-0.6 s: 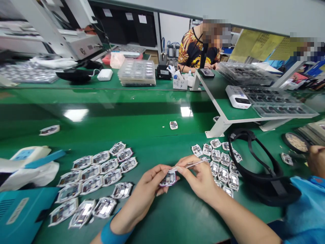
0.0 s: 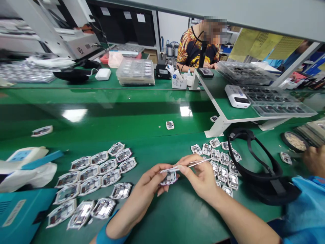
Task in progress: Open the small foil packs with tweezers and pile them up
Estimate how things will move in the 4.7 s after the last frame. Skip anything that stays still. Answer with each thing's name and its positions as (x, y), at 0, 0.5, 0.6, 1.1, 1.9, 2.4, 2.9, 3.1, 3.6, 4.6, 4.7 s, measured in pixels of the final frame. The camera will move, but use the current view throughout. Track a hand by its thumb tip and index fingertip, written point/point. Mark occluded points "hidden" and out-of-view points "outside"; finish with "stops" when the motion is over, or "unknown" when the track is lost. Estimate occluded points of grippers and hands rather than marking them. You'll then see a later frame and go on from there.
small silver-white pack: (169, 178) (169, 177) (169, 178) (170, 178) (168, 176) (168, 177) (167, 175) (167, 175) (165, 173) (168, 172) (168, 170)
left hand: (170, 170)/(173, 169) (171, 172)/(174, 171) (171, 172)/(174, 171) (173, 173)/(175, 172) (171, 170)/(172, 169) (171, 171)/(173, 169) (171, 169)/(171, 169) (171, 169)/(171, 168) (169, 167)/(169, 167) (175, 178)/(171, 168) (175, 175)/(171, 167)

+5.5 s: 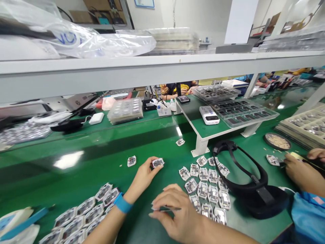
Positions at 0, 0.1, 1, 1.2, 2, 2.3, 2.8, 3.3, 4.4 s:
metal tweezers: (165, 209) (164, 210) (161, 208) (161, 209) (173, 189) (172, 192) (170, 197) (172, 187) (169, 194)
small silver-white pack: (157, 163) (156, 160) (140, 158) stops
small silver-white pack: (132, 161) (132, 161) (125, 165) (124, 169) (143, 206) (139, 209) (139, 212) (142, 211) (141, 214)
left hand: (163, 165)/(160, 161) (162, 162)/(159, 159) (129, 161)/(126, 157) (135, 164)/(132, 163) (148, 200)/(151, 196) (149, 206)/(153, 196) (154, 205)/(155, 202) (154, 205)/(157, 197) (154, 202)/(158, 203)
right hand: (152, 214)/(152, 211) (151, 216)/(152, 212) (155, 219)/(154, 215) (155, 219)/(154, 215) (160, 196)/(161, 193) (157, 201)/(158, 199) (153, 205)/(154, 206) (160, 194)/(163, 194) (157, 201)/(158, 199)

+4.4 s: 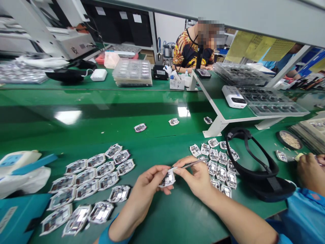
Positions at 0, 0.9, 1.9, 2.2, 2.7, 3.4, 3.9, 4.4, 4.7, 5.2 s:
left hand: (171, 169)/(172, 171) (172, 170)/(171, 168) (173, 177)/(171, 167) (173, 176)/(171, 166) (170, 168)/(170, 166) (170, 169)/(173, 167) (169, 172)/(173, 167) (170, 174)/(174, 168) stops

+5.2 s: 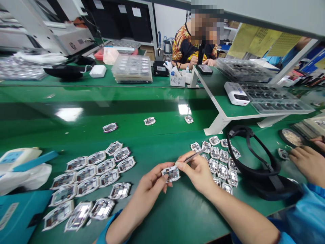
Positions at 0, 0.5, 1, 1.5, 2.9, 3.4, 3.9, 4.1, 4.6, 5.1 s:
metal tweezers: (189, 159) (189, 159) (190, 161) (193, 169) (193, 173) (191, 164) stops
small silver-white pack: (171, 174) (170, 174) (168, 173) (170, 175) (165, 178) (166, 178) (166, 178) (166, 178) (167, 176) (166, 176)
left hand: (170, 173)/(174, 166) (170, 175)/(173, 165) (168, 167)/(172, 165) (170, 168)/(173, 167) (168, 166)/(169, 171) (170, 167)/(171, 173) (172, 167)/(171, 173) (172, 167)/(171, 174) (172, 168)/(172, 170) (170, 168)/(172, 169)
right hand: (177, 163)/(179, 163) (176, 164)/(178, 164) (179, 163)/(181, 161) (178, 168)/(178, 170) (174, 175)/(174, 177) (176, 169)/(176, 169) (176, 167)/(178, 165) (176, 168)/(178, 167) (176, 167)/(176, 167) (178, 166)/(179, 166)

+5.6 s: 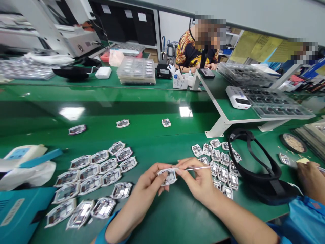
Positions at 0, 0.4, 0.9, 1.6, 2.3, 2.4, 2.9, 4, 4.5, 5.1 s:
metal tweezers: (193, 168) (194, 170) (197, 176) (187, 191) hidden hidden hidden (198, 161) (191, 162) (191, 176)
small silver-white pack: (168, 176) (168, 177) (171, 166) (166, 139) (163, 122) stops
small silver-white pack: (122, 123) (122, 123) (122, 123) (122, 123) (149, 118) (184, 126) (201, 140) stops
small silver-white pack: (166, 123) (166, 123) (166, 123) (166, 123) (166, 123) (166, 123) hidden (174, 168) (168, 174) (166, 178)
left hand: (171, 170)/(172, 171) (172, 171)/(174, 170) (178, 168)/(174, 163) (172, 116)/(169, 110) (149, 121)/(147, 118) (181, 129)/(177, 124) (189, 128)/(185, 122) (178, 172)/(172, 162) (178, 180)/(171, 173) (180, 182)/(173, 174)
right hand: (177, 170)/(178, 172) (178, 171)/(177, 172) (182, 174)/(178, 172) (171, 189)/(172, 192) (169, 200)/(164, 204) (174, 205)/(169, 212) (175, 201)/(168, 206) (187, 162)/(188, 161) (181, 163)/(183, 161) (173, 178)/(173, 179)

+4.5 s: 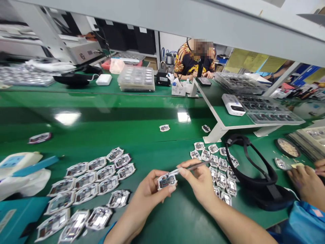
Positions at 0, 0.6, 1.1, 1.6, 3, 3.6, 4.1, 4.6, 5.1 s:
metal tweezers: (189, 167) (190, 182) (189, 174) (192, 166) (191, 165) (191, 165) (191, 165) (191, 166) (191, 172)
left hand: (177, 187)/(170, 180) (178, 188)/(171, 180) (168, 175)/(170, 176) (167, 177)/(172, 172) (174, 181)/(174, 171) (172, 179)/(176, 173) (172, 181)/(175, 172) stops
right hand: (180, 169)/(181, 167) (171, 184)/(171, 185) (172, 178)/(173, 179) (178, 170)/(179, 170) (179, 169)/(180, 169) (178, 169)/(179, 170) (178, 170)/(179, 170) (178, 171)/(180, 171) (177, 176)/(178, 175)

